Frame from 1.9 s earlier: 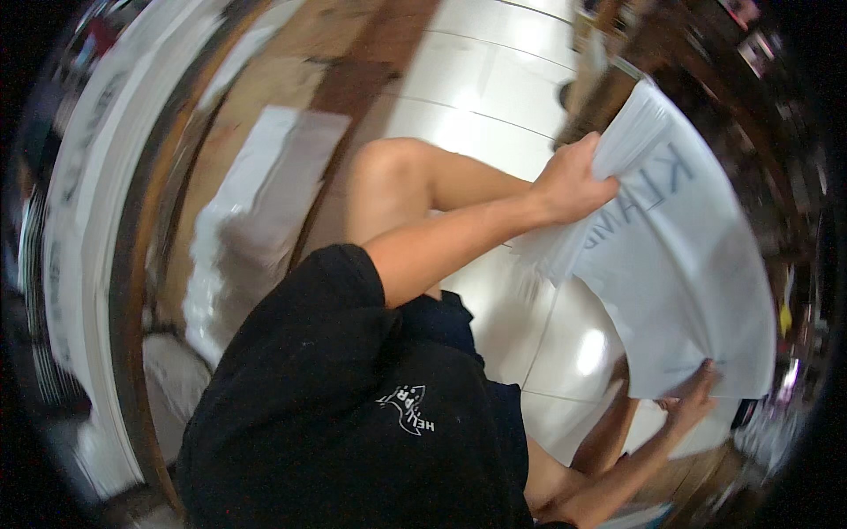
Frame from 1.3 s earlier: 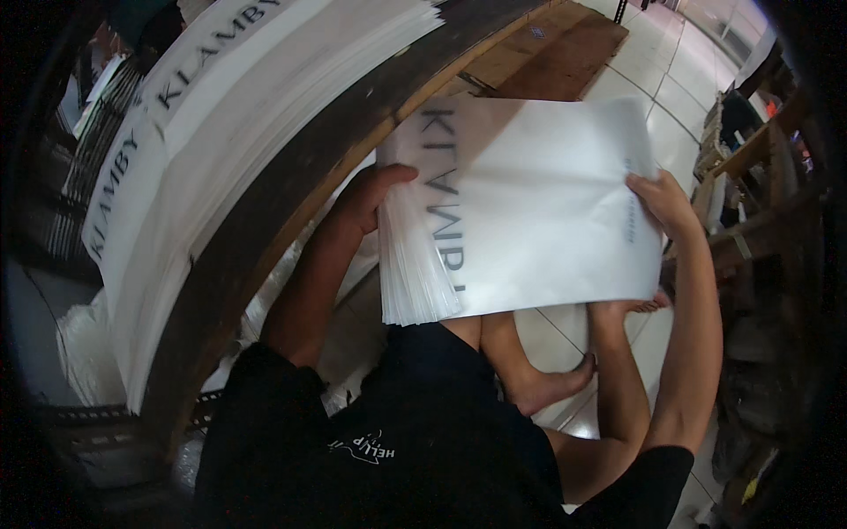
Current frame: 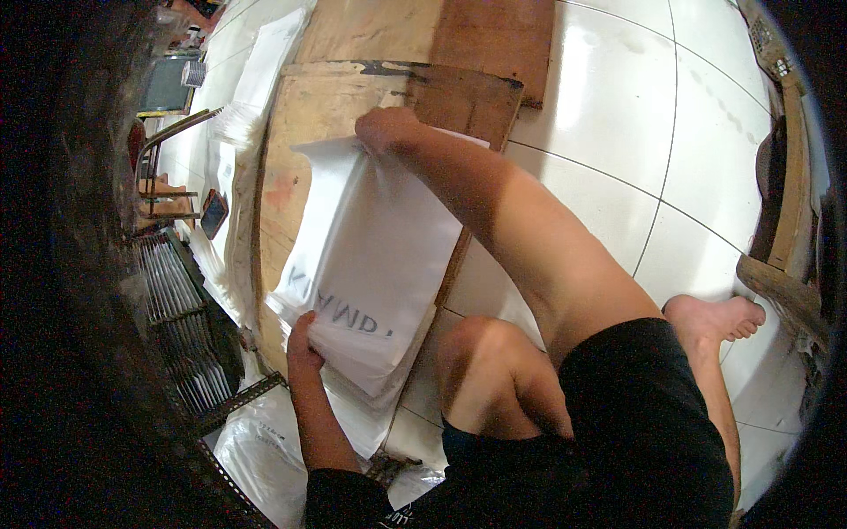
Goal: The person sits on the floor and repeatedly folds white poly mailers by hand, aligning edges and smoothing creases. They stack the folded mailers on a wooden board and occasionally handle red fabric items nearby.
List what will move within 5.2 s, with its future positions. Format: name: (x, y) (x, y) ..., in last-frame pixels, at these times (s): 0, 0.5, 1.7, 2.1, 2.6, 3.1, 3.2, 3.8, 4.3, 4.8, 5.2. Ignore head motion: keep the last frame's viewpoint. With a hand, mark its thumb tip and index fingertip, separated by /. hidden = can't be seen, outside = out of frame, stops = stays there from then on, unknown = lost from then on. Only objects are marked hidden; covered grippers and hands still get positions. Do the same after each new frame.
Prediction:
stack of white KLAMBY poly mailers: (371, 251) (381, 250) (418, 251) (349, 220) hidden hidden hidden hidden hidden hidden hidden
left hand: (311, 308)/(325, 307) (328, 303)/(333, 306) (395, 278)/(376, 269) (430, 237)/(412, 223) (744, 444)/(769, 426) unknown
right hand: (376, 144)/(375, 138) (380, 150)/(377, 133) (420, 260)/(398, 239) (668, 404)/(682, 377) outside (584, 499)/(594, 502) (581, 492)/(594, 499) outside unknown

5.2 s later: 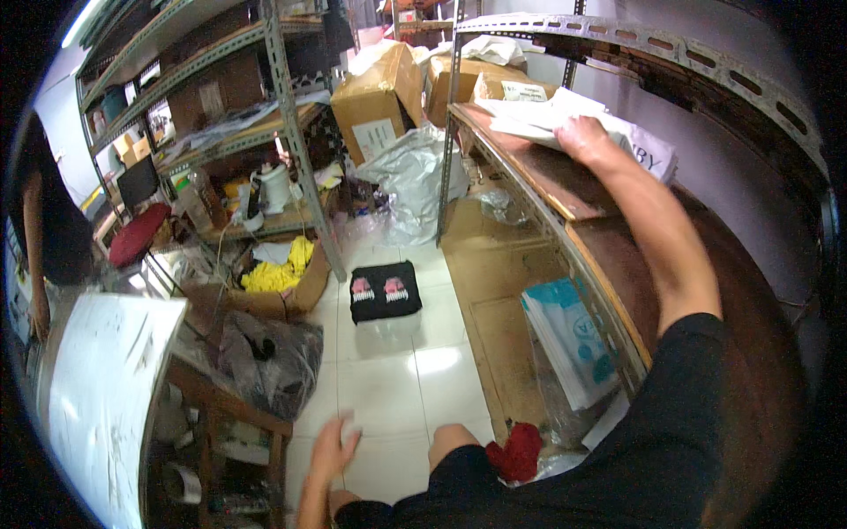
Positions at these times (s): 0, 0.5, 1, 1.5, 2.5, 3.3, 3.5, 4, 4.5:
stack of white KLAMBY poly mailers: (569, 123) (424, 352) (416, 520) outside outside outside outside outside outside
left hand: (368, 433)/(357, 411) (330, 312)/(338, 260) (352, 481)/(372, 463) (335, 504)/(345, 502) outside outside outside outside outside
right hand: (566, 136)/(570, 137) (457, 270)/(459, 244) (404, 468)/(401, 454) outside outside outside outside outside outside

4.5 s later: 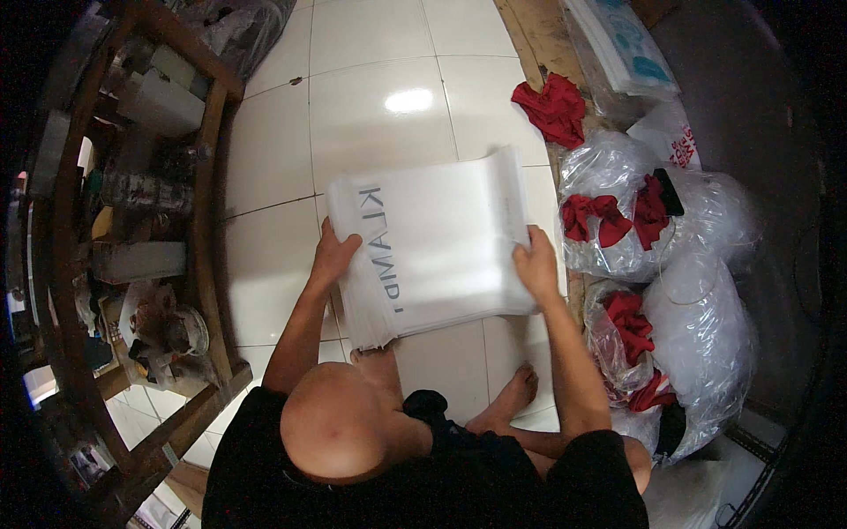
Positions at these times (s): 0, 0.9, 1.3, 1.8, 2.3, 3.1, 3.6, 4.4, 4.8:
stack of white KLAMBY poly mailers: (434, 247) (382, 255) (402, 251) (437, 241) (469, 256) (474, 252) (433, 259) (427, 298) (437, 257)
left hand: (355, 238)/(335, 218) (354, 237)/(346, 225) (389, 241)/(348, 213) (410, 274)/(397, 243) (434, 430)/(421, 352) (458, 431)/(436, 345) (448, 423)/(409, 330) (445, 350)/(424, 269) (432, 292)/(409, 229)
right hand: (515, 249)/(522, 230) (400, 259)/(425, 227) (419, 250)/(430, 234) (510, 272)/(505, 216) (317, 339)/(303, 230) (306, 353)/(287, 215) (417, 270)/(450, 153) (341, 277)/(342, 151) (387, 241)/(415, 116)

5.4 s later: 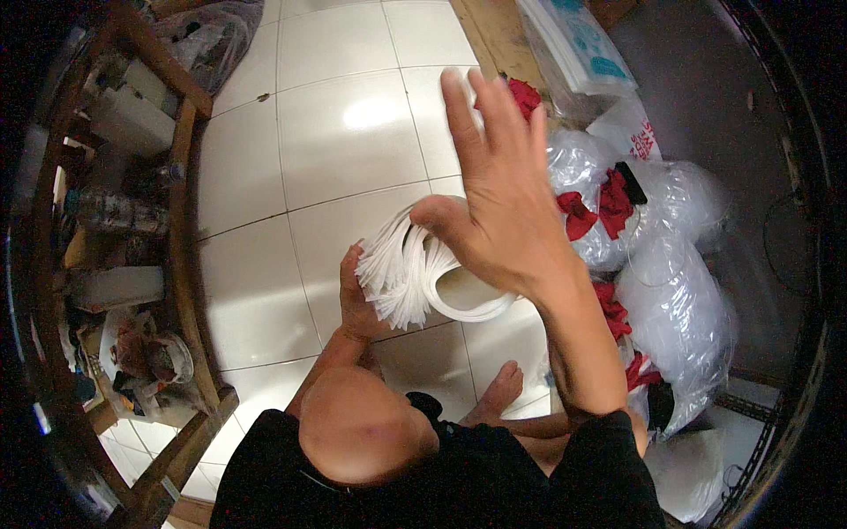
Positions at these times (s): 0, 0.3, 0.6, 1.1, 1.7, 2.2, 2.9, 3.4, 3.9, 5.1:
stack of white KLAMBY poly mailers: hidden hidden hidden (414, 281) (443, 260) (448, 231) (359, 233) (378, 232) (384, 231) (389, 223)
right hand: (397, 223)/(436, 107) (449, 247)/(507, 102) (394, 336)/(395, 198) (362, 251)/(394, 97) (469, 316)/(500, 286) (420, 285)/(443, 259) (436, 237)/(446, 228) (385, 252)/(379, 246) (491, 237)/(499, 232) (422, 272)/(443, 235)

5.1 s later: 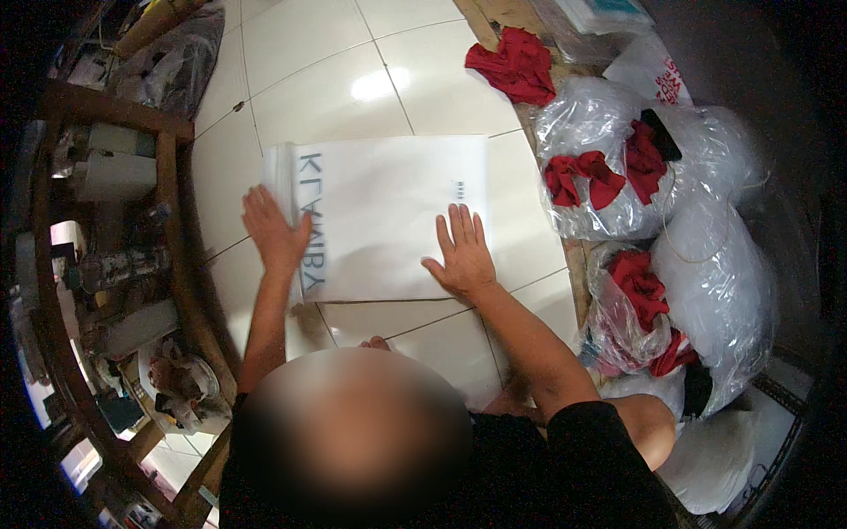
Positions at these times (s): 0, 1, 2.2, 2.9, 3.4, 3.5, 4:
red cloth: (672, 354) (672, 354) (672, 354) (667, 363) (695, 402) (697, 401) (721, 400)
left hand: (307, 216)/(266, 186) (346, 242)/(316, 219) (351, 151)/(349, 132) (669, 373)/(680, 357) (711, 357)/(707, 360) (712, 354)/(712, 357) (720, 335)/(718, 352)
right hand: (427, 261)/(444, 217) (419, 217)/(435, 174) (667, 334)/(676, 326) (677, 366)/(678, 358) (702, 404)/(698, 391) (709, 396)/(701, 386) (747, 403)/(735, 399)

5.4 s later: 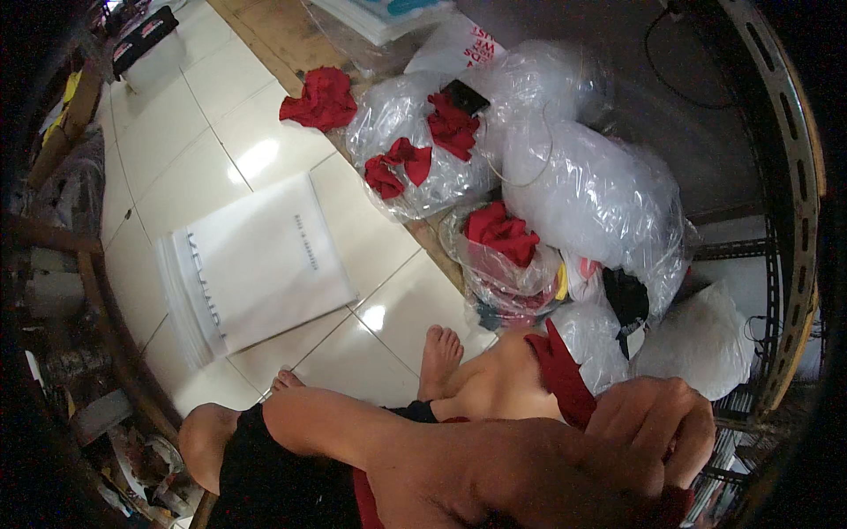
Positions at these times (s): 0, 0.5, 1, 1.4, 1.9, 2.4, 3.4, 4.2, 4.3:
red cloth: (562, 377) (529, 340) (509, 317) (501, 331) (497, 334) (407, 349) (563, 275) (529, 334) (529, 334)
left hand: outside outside outside outside outside outside/(596, 487) (507, 462)/(563, 433) (544, 275)/(548, 238) (475, 245)/(478, 215)
right hand: (668, 488)/(660, 485) (636, 460)/(629, 452) (588, 427)/(576, 418) (589, 441)/(571, 430) (573, 434)/(550, 417) (572, 431)/(555, 389) (601, 274)/(612, 256) (531, 244)/(531, 228) (507, 235)/(504, 217)

